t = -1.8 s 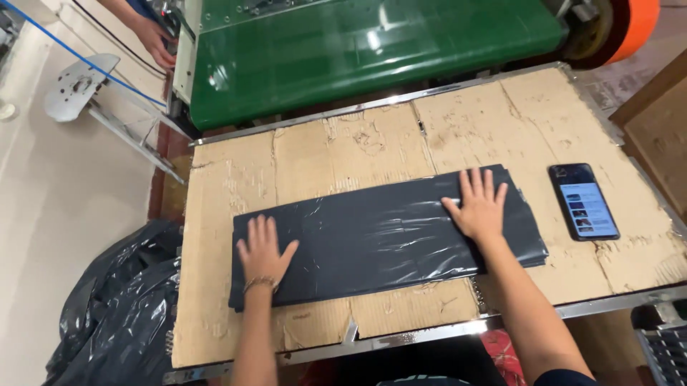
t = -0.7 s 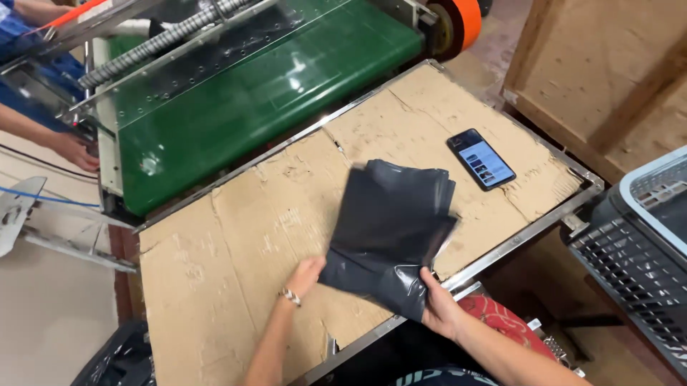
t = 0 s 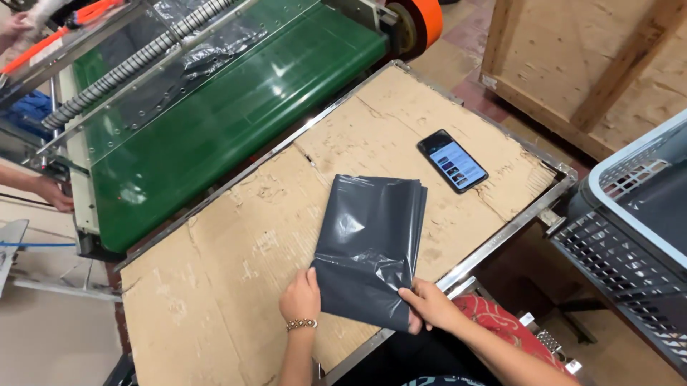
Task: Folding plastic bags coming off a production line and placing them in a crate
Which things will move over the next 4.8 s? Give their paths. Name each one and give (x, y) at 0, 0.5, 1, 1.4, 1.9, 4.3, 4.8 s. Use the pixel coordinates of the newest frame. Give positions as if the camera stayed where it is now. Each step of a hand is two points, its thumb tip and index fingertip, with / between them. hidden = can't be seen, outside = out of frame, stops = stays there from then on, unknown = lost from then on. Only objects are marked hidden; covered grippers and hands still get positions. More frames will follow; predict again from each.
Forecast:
dark grey plastic bag: (368, 249) (370, 248) (442, 221) outside outside hidden hidden
left hand: (312, 270)/(305, 282) (343, 218)/(333, 217) (368, 258)/(355, 240) (369, 294)/(363, 280) (365, 301)/(363, 299) (276, 206)/(275, 208) (205, 178)/(229, 173)
right hand: (399, 291)/(404, 299) (416, 281)/(419, 265) (514, 248)/(518, 229) outside outside unknown

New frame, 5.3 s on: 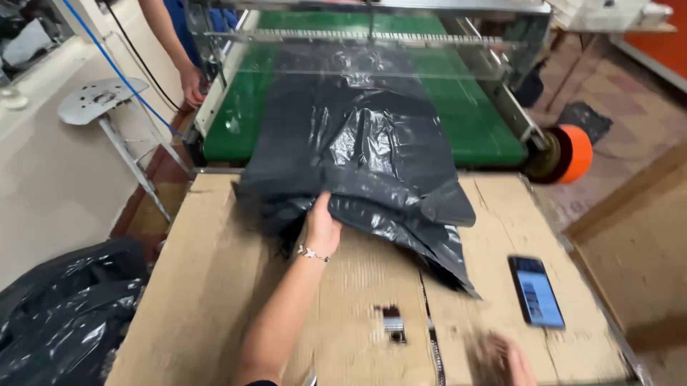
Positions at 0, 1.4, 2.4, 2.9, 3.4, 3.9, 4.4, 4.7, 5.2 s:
dark grey plastic bag: (349, 150) (349, 353) (345, 376) (341, 334) (342, 222) (343, 253) (337, 275) (339, 265) (341, 260)
left hand: (331, 188)/(332, 182) outside outside outside (206, 276)/(196, 283) (187, 321)/(177, 345) (215, 363)/(186, 353) (292, 347)/(281, 310) (324, 232)/(317, 212)

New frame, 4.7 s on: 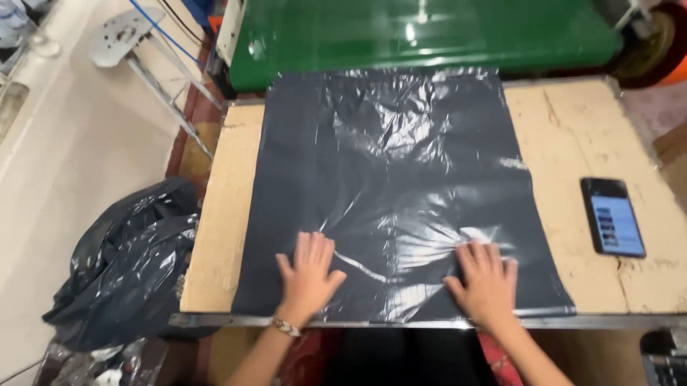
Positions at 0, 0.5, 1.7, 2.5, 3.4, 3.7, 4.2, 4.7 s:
dark grey plastic bag: (392, 198) (389, 199) (399, 229) (393, 233) (394, 236) (400, 239) (404, 213) (402, 225)
left hand: (347, 277)/(333, 244) (370, 165)/(361, 145) (230, 135)/(269, 145) (316, 162)/(308, 142) (329, 159)/(321, 141) (295, 156)/(294, 145) (248, 188)/(249, 189) (271, 282)/(268, 272)
right hand: (442, 282)/(456, 249) (433, 153)/(446, 134) (522, 161)/(519, 157) (454, 153)/(457, 132) (457, 153)/(467, 133) (481, 148)/(479, 137) (533, 170)/(536, 173) (523, 264)/(521, 261)

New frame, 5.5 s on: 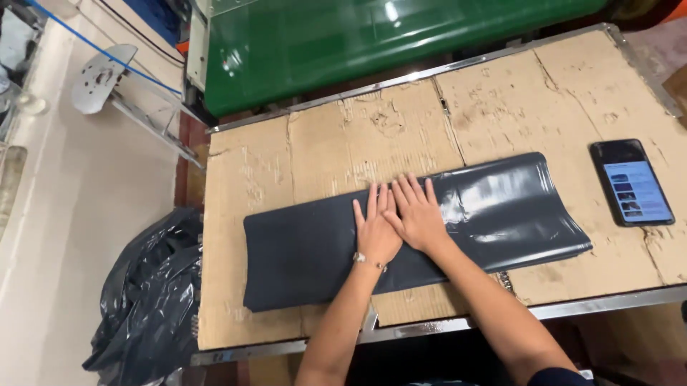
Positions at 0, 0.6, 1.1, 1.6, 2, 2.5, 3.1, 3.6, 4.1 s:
dark grey plastic bag: (408, 231) (402, 232) (430, 267) (460, 242) (462, 237) (471, 238) (546, 254) outside outside
left hand: (401, 223)/(389, 193) (321, 304)/(316, 279) (377, 247)/(390, 262) (377, 233)/(375, 237) (380, 232)/(378, 234) (440, 243)/(436, 208) (493, 233)/(489, 224) (457, 230)/(457, 216) (370, 254)/(367, 248)
right hand: (384, 217)/(393, 186) (414, 258)/(418, 218) (420, 314)/(403, 307) (482, 301)/(477, 278) (514, 263)/(555, 240) (432, 338)/(446, 273) (628, 309)/(619, 278) unknown

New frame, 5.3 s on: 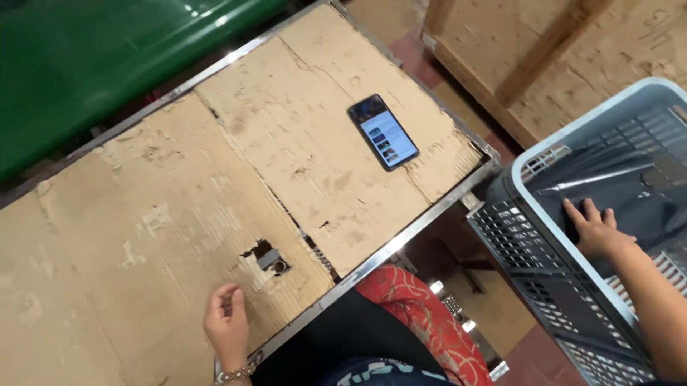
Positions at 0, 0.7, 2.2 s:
left hand: (236, 292)/(236, 288) (232, 287)/(231, 280) (140, 197)/(136, 198)
right hand: (561, 252)/(564, 201) (536, 140)/(541, 118) (393, 175)/(410, 145)

